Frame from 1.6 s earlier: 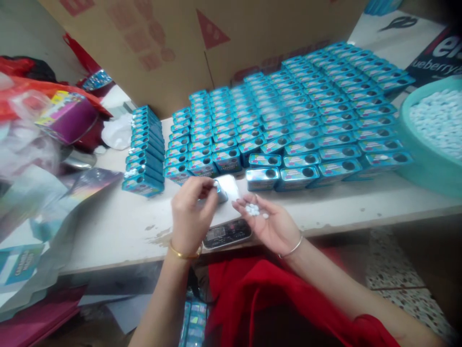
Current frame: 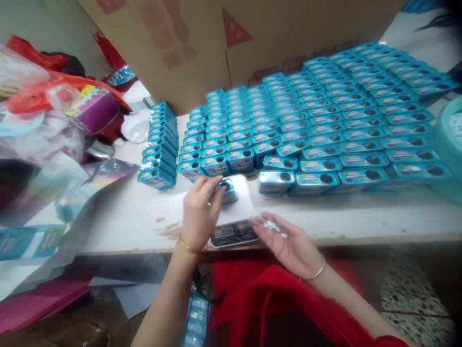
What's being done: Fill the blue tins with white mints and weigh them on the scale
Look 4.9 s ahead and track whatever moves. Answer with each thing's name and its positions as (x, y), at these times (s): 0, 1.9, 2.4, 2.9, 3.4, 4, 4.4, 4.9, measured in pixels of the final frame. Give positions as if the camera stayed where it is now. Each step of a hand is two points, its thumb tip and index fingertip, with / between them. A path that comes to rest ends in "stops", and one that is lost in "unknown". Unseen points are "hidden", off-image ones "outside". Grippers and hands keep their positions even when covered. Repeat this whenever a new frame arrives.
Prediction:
blue mint tin: (156, 178) (156, 178) (151, 182) (225, 189) (223, 192) stops
handful of white mints: (274, 227) hidden (292, 227) (290, 238) (294, 251) (285, 240) (262, 214) (265, 213)
left hand: (222, 188)/(224, 180) (157, 138)/(156, 132) (148, 188)/(149, 188) (227, 195)/(229, 185) (288, 247)/(288, 243) (276, 235)/(279, 235) (253, 211)/(260, 211) (229, 187)/(235, 183)
right hand: (271, 218)/(263, 215) (286, 207)/(283, 194) (286, 221)/(286, 214) (285, 227)/(281, 225) (284, 232)/(278, 227) (275, 224)/(267, 215) (260, 202)/(253, 195) (265, 198)/(252, 194)

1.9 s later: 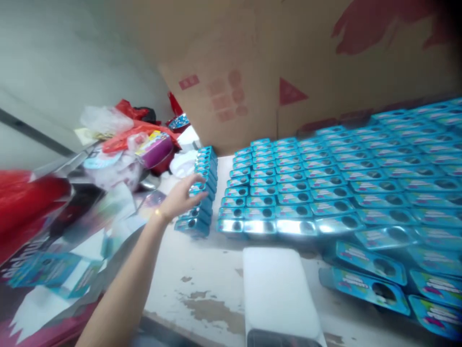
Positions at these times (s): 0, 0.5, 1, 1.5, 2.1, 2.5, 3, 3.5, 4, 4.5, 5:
blue mint tin: (191, 227) (192, 236) (282, 277) (277, 277) stops
left hand: (207, 191)/(207, 183) (189, 249)/(190, 247) (294, 305)/(296, 287) outside outside outside (311, 317)/(318, 305) outside outside (310, 319)/(312, 304) (298, 307)/(299, 287)
right hand: (384, 332)/(368, 296) outside outside outside outside (356, 342)/(348, 335) (362, 334)/(338, 320) outside outside outside/(364, 344) outside

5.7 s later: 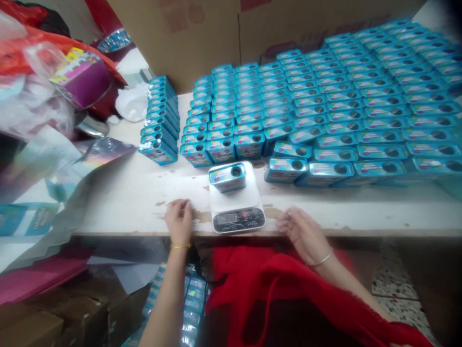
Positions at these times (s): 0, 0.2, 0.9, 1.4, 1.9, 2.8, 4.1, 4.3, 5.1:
blue mint tin: (227, 177) (227, 177) (227, 177) (170, 170) (189, 162) stops
blue mint tin: (157, 152) (157, 152) (157, 152) (157, 152) (152, 149) (226, 178) stops
left hand: (189, 203)/(190, 202) (191, 203)/(191, 201) (209, 194)/(196, 175) (175, 174)/(168, 160) (158, 154)/(154, 146) (224, 178)/(222, 180) (200, 197)/(198, 181) (204, 197)/(204, 181) (200, 184)/(199, 172)
right hand: (291, 209)/(288, 214) (288, 209)/(285, 215) (268, 187)/(263, 178) (277, 212)/(276, 200) (273, 215)/(273, 201) (276, 211)/(276, 198) (265, 205)/(266, 182) (252, 191)/(250, 166) (264, 164)/(260, 170)

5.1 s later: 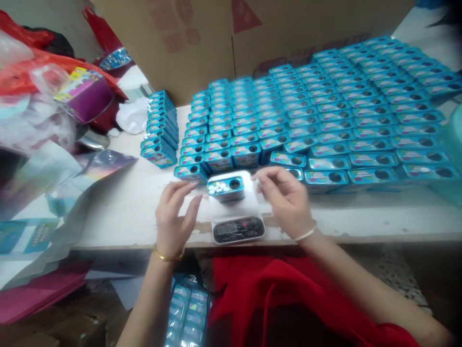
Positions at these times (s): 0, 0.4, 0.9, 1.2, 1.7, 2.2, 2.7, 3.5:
few white mints: hidden (292, 220) (292, 221) (278, 229) (297, 234) (299, 236) (298, 234) hidden
left hand: (199, 198)/(198, 186) (202, 202)/(203, 190) (227, 190)/(226, 189) (269, 228)/(272, 214) (222, 209)/(221, 187) (203, 204)/(203, 182) (204, 207)/(204, 187) (231, 205)/(229, 185)
right hand: (260, 178)/(257, 183) (294, 211)/(293, 211) (293, 209)/(288, 210) (277, 217)/(265, 226) (295, 219)/(288, 222) (296, 219)/(288, 221) (295, 219)/(287, 222) (272, 204)/(266, 199)

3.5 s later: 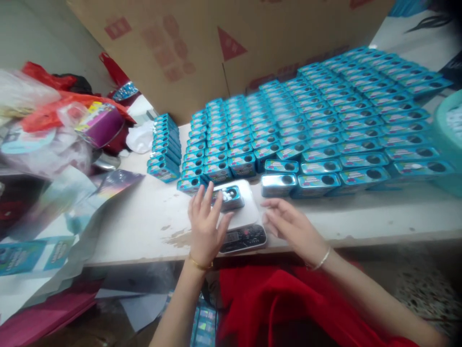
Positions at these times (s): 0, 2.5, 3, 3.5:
blue mint tin: (227, 199) (189, 111) (194, 109) (194, 109)
left hand: (229, 214)/(226, 195) (192, 111)/(190, 108) (169, 120)/(169, 112) (155, 176)/(155, 176)

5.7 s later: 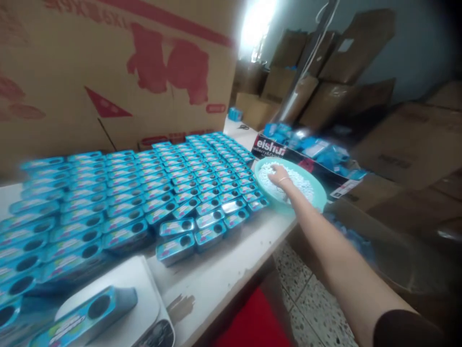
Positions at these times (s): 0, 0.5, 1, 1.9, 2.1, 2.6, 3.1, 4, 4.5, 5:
handful of white mints: hidden hidden (241, 183) (82, 313) (94, 319) (119, 333) (142, 346) (160, 319) (190, 313) hidden
right hand: (265, 170)/(266, 167) (268, 177)/(268, 179) (232, 179)/(231, 178) (88, 312)/(78, 322) (77, 333)/(80, 315) (129, 346)/(144, 326) (139, 316)/(132, 333) (157, 306)/(154, 303) (187, 307)/(184, 303) (167, 323)/(172, 315)

